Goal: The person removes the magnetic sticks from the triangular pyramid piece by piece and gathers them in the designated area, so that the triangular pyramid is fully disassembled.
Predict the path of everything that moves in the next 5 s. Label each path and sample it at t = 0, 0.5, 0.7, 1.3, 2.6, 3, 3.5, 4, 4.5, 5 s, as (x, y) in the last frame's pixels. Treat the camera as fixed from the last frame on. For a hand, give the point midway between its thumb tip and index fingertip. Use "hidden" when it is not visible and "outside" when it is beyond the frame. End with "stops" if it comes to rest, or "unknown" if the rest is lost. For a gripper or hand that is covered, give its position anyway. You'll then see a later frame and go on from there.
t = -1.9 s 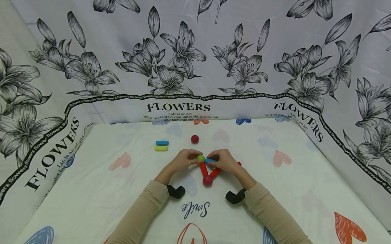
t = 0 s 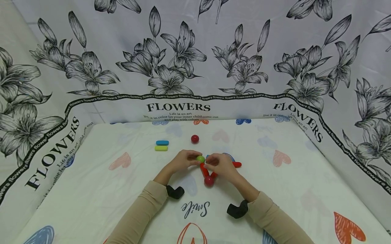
green magnetic ball: (200, 159) (200, 159) (200, 159) (200, 159) (188, 145) (187, 143) (186, 140) stops
left hand: (197, 160) (197, 160) (197, 160) (197, 160) (184, 145) (182, 142) (181, 139) (182, 137) stops
right hand: (201, 165) (197, 167) (197, 168) (197, 168) (200, 167) (203, 166) (206, 167) (208, 170) stops

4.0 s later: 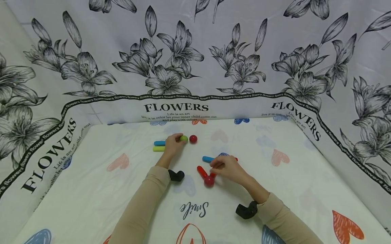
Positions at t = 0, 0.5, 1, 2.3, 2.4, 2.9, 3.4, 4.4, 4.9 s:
dark blue magnetic ball with two red sticks: (235, 159) (235, 159) (235, 159) (235, 159) (235, 159) (220, 161) stops
left hand: (180, 138) (179, 137) (177, 136) (194, 165) (195, 167) (199, 173) (202, 177) (199, 177) (197, 176)
right hand: (206, 170) (206, 171) (207, 171) (204, 182) (204, 184) (203, 184) (203, 184) (203, 184) (201, 182)

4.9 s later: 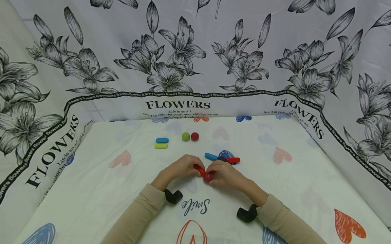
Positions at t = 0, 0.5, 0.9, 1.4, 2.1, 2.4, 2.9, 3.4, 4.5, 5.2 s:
red magnetic stick: (200, 170) (189, 163) (182, 159) (173, 156) (164, 153) (161, 153) stops
red magnetic ball: (208, 177) (208, 178) (207, 177) (207, 178) (207, 178) (207, 178) (208, 178) (205, 178) (200, 179) (199, 179)
dark blue magnetic ball with two red sticks: (222, 159) (223, 159) (222, 160) (222, 164) (221, 161) (221, 161) (221, 161) (222, 162) (223, 170) (222, 171)
left hand: (199, 174) (189, 166) (182, 161) (173, 159) (162, 155) (160, 154) (157, 153) stops
right hand: (203, 179) (202, 180) (204, 178) (209, 169) (214, 162) (215, 161) (216, 163) (216, 165) (215, 172) (213, 172)

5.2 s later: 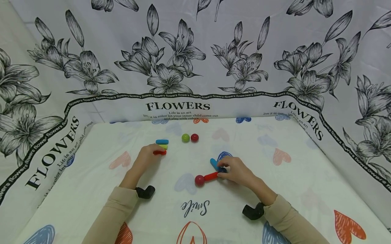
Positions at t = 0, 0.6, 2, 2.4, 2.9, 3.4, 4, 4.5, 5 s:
red magnetic ball: (199, 180) (199, 180) (200, 180) (199, 182) (198, 184) (196, 181) (190, 168) (186, 159) (181, 152)
dark blue magnetic ball with two red sticks: (222, 171) (221, 172) (214, 176) (214, 176) (214, 177) (214, 175) (217, 176) (221, 173) (222, 172)
left hand: (157, 153) (174, 167) (198, 182) (198, 184) (197, 185) (194, 183) (186, 170) (183, 159) (178, 152)
right hand: (213, 173) (207, 176) (202, 182) (201, 183) (200, 184) (201, 182) (203, 181) (207, 177) (212, 174)

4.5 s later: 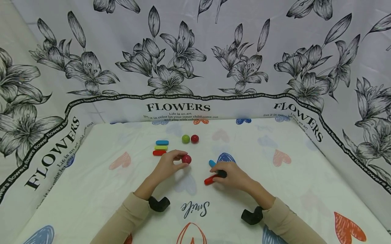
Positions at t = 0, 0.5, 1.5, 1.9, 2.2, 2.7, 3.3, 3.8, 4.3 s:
red magnetic ball: (186, 159) (181, 152) (175, 142) stops
left hand: (183, 160) (178, 153) (172, 142) (172, 138) (172, 138) (172, 139) (171, 137) (168, 142) (178, 163)
right hand: (207, 177) (212, 175) (216, 173) stops

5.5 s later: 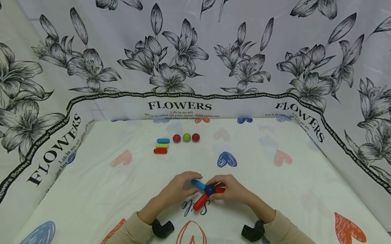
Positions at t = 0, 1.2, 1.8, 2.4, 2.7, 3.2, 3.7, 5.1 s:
light blue magnetic stick: (199, 184) (196, 188) (174, 168) (157, 159) stops
dark blue magnetic ball with two red sticks: (210, 190) (209, 193) (212, 191) (211, 192) (211, 191) (212, 192) (213, 190) (208, 182)
left hand: (197, 185) (195, 190) (174, 170) (156, 161) (156, 158) (156, 158) (161, 167) (193, 190)
right hand: (203, 192) (203, 197) (205, 194) (205, 195) (205, 195) (205, 195) (206, 194) (201, 184)

